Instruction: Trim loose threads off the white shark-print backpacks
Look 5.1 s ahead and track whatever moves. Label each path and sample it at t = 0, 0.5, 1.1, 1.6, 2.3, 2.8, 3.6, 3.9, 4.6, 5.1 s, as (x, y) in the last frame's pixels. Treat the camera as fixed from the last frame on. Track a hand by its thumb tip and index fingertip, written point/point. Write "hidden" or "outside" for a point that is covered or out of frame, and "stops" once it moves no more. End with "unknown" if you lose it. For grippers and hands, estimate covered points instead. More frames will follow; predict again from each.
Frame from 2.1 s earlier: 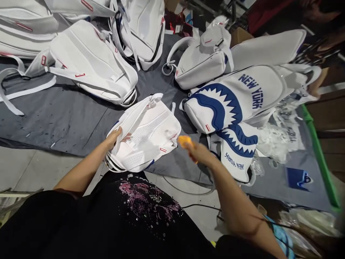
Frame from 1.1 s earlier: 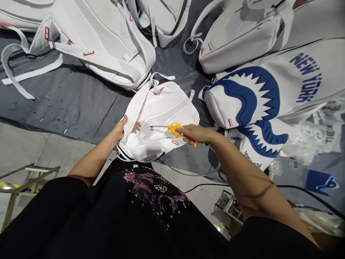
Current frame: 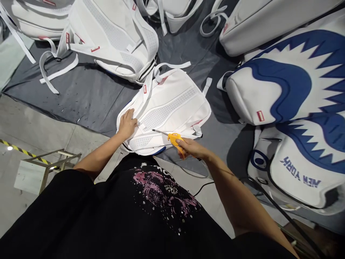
white shark-print backpack: (164, 112) (164, 113) (164, 113) (163, 113) (162, 116) (164, 120) (174, 124) (170, 121) (171, 117) (165, 122)
orange corded thread-trimming tool: (175, 140) (169, 138) (173, 141) (186, 117) (188, 119) (227, 121) (222, 161) (174, 175) (166, 157) (165, 166)
left hand: (137, 125)/(137, 126) (131, 129)/(133, 129) (138, 122)/(138, 124) (98, 152)/(97, 149) (136, 114)/(138, 108) (155, 141)/(155, 126) (168, 143)/(166, 130) (135, 115)/(139, 121) (143, 110)/(147, 123) (133, 112)/(146, 124)
right hand: (174, 139)/(174, 145) (167, 137)/(170, 143) (171, 141)/(170, 145) (182, 120)/(185, 127) (188, 121)/(187, 128) (219, 127)/(222, 130) (219, 166)/(216, 166) (173, 181)/(173, 181) (163, 160)/(166, 161) (161, 170)/(170, 164)

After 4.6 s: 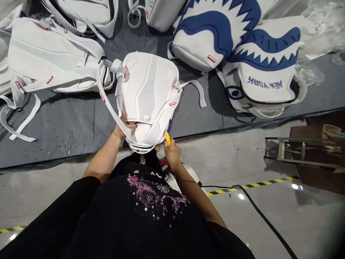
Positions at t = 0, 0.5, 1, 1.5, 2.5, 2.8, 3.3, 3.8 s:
white shark-print backpack: (148, 99) (146, 105) (144, 108) (144, 104) (142, 104) (143, 102) (143, 103) (167, 96)
orange corded thread-trimming tool: (167, 138) (171, 146) (171, 145) (167, 137) (168, 153) (161, 169) (158, 167) (189, 170)
left hand: (123, 108)/(133, 117) (115, 114)/(133, 119) (118, 114)/(134, 119) (120, 111)/(136, 115) (118, 111)/(135, 115) (122, 110)/(137, 115) (142, 145)/(153, 134) (150, 98)/(136, 70)
right hand: (165, 142)/(169, 142) (170, 151)/(174, 142) (170, 150)/(173, 141) (164, 140)/(167, 137) (165, 156)/(165, 155) (160, 175)/(162, 170) (155, 170)/(156, 170) (187, 178)/(185, 164)

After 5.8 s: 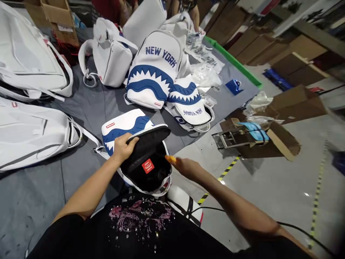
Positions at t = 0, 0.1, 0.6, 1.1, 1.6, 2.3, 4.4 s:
white shark-print backpack: (137, 150) (138, 149) (132, 144) (143, 141) (143, 142) (138, 141) (132, 138)
orange corded thread-trimming tool: (171, 160) (164, 149) (159, 149) (155, 149) (153, 155) (154, 148) (149, 150)
left hand: (139, 137)/(135, 143) (142, 139)/(137, 146) (132, 134)/(129, 141) (138, 140)/(132, 145) (139, 139)/(132, 142) (140, 141)/(133, 143) (162, 177)/(161, 174)
right hand: (165, 162)/(169, 165) (164, 152)/(168, 154) unknown

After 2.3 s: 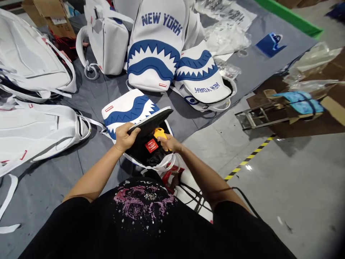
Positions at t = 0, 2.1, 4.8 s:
white shark-print backpack: (139, 128) (137, 127) (236, 62)
orange corded thread-trimming tool: (160, 135) (156, 138) (259, 92)
left hand: (139, 128)/(135, 131) (170, 164)/(170, 161) (217, 93)/(205, 87)
right hand: (154, 137)/(158, 140) (155, 140)/(157, 133) (253, 86)/(252, 89)

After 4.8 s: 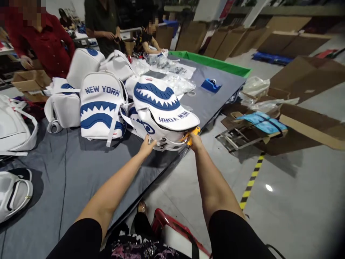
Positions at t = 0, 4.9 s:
white shark-print backpack: (163, 114) (142, 121)
white shark-print backpack: (102, 106) (81, 142)
left hand: (154, 141)/(147, 134) (56, 152)/(59, 153)

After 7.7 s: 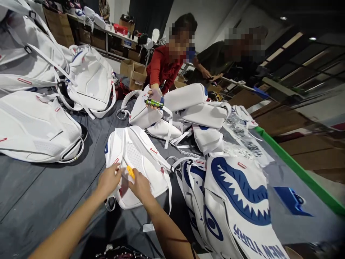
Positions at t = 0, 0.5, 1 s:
white shark-print backpack: (136, 165) (142, 170) (142, 170)
small green and black lighter: (154, 104) (163, 103) (159, 103)
left hand: (122, 167)/(122, 161) (155, 115)/(159, 101) (152, 108)/(152, 106)

